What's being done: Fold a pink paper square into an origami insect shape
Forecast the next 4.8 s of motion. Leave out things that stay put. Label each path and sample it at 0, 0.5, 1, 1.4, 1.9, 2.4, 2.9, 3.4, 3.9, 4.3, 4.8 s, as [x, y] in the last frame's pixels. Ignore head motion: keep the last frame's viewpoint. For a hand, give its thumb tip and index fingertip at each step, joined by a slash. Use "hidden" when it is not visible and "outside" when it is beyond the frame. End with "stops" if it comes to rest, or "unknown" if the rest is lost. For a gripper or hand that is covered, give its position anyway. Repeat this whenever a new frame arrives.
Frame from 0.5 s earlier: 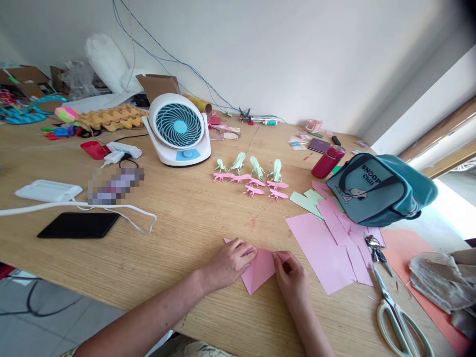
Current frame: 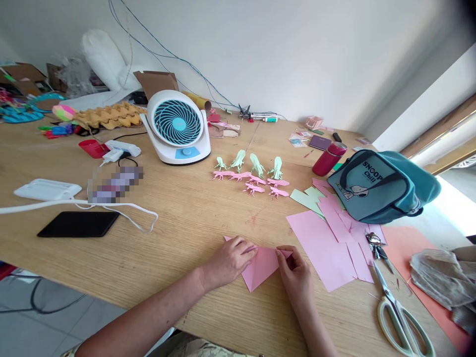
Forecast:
right hand: [278, 251]/[277, 253] [281, 254]/[276, 254] [282, 257]/[273, 250] [274, 258]/[269, 256] [273, 267]/[264, 255] [272, 265]/[265, 258] [272, 260]/[269, 255] [274, 258]/[275, 253] [283, 258]/[278, 258] [283, 257]/[281, 253] [287, 257]/[283, 252]

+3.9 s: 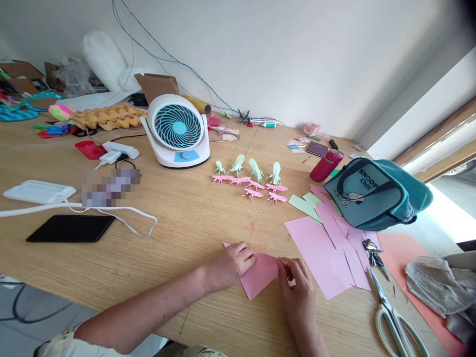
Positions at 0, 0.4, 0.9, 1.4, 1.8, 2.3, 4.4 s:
right hand: [282, 265]/[277, 265] [283, 264]/[280, 260] [286, 264]/[282, 259] [282, 264]/[278, 262] [273, 266]/[270, 263] [270, 267]/[263, 260] [271, 272]/[261, 260]

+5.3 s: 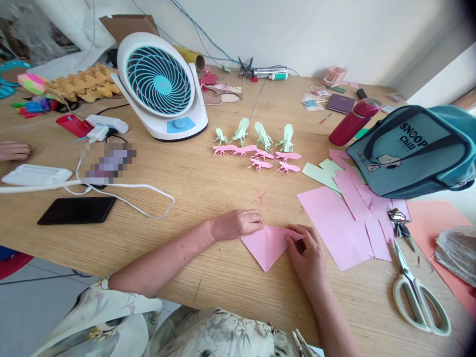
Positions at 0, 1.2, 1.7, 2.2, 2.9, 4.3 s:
left hand: [261, 229]/[260, 231] [259, 233]/[260, 233] [268, 240]/[263, 234] [267, 242]/[263, 234] [267, 245]/[263, 234] unknown
right hand: [290, 236]/[287, 228] [281, 253]/[267, 241] [282, 259]/[266, 244] [282, 260]/[265, 247] [284, 261]/[264, 247] [274, 246]/[264, 233]

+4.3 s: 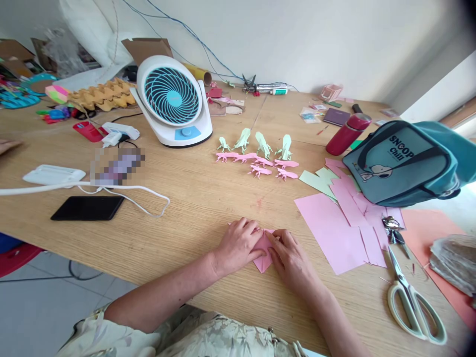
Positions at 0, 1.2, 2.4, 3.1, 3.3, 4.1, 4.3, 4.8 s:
right hand: [271, 248]/[262, 235] [271, 248]/[260, 233] [271, 248]/[262, 249] [271, 248]/[261, 241] [271, 248]/[262, 241] [271, 249]/[261, 242] [270, 249]/[261, 240] [272, 250]/[263, 248]

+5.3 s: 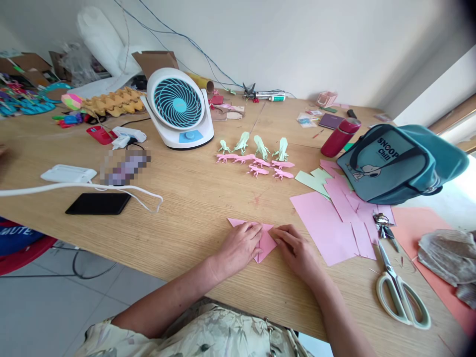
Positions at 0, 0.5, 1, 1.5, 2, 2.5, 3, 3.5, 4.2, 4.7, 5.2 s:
right hand: [278, 239]/[267, 232] [281, 244]/[264, 233] [281, 244]/[264, 233] [280, 245]/[264, 233] [282, 246]/[264, 232] [284, 248]/[263, 233] [292, 251]/[267, 239] [294, 253]/[272, 245] [280, 257]/[270, 241] [275, 252]/[266, 234] [271, 249]/[265, 231]

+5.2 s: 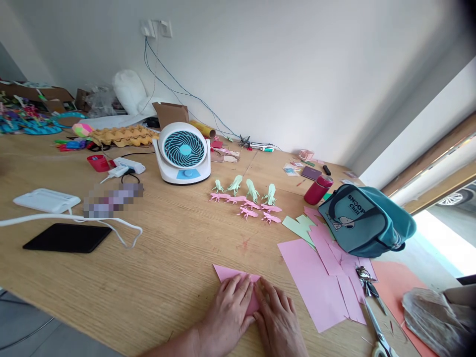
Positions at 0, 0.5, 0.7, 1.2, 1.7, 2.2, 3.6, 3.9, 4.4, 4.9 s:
folded pink origami paper: [247, 287] [247, 287] [246, 287] [247, 288] [246, 288] [246, 289] [253, 273] [261, 263] [258, 261] [256, 263]
left hand: [256, 316]/[255, 284] [255, 320]/[255, 284] [255, 319]/[256, 285] [245, 321]/[255, 286] [246, 321]/[255, 287] [248, 316]/[257, 283] [258, 295]/[258, 278] [268, 279]/[268, 274] [262, 273]/[262, 271] [262, 274]/[260, 272]
right hand: [259, 308]/[254, 284] [260, 314]/[256, 286] [261, 320]/[256, 291] [267, 322]/[264, 296] [268, 325]/[263, 298] [268, 310]/[257, 286] [264, 274]/[267, 286] [269, 271]/[269, 282] [261, 276]/[259, 283] [263, 275]/[265, 287]

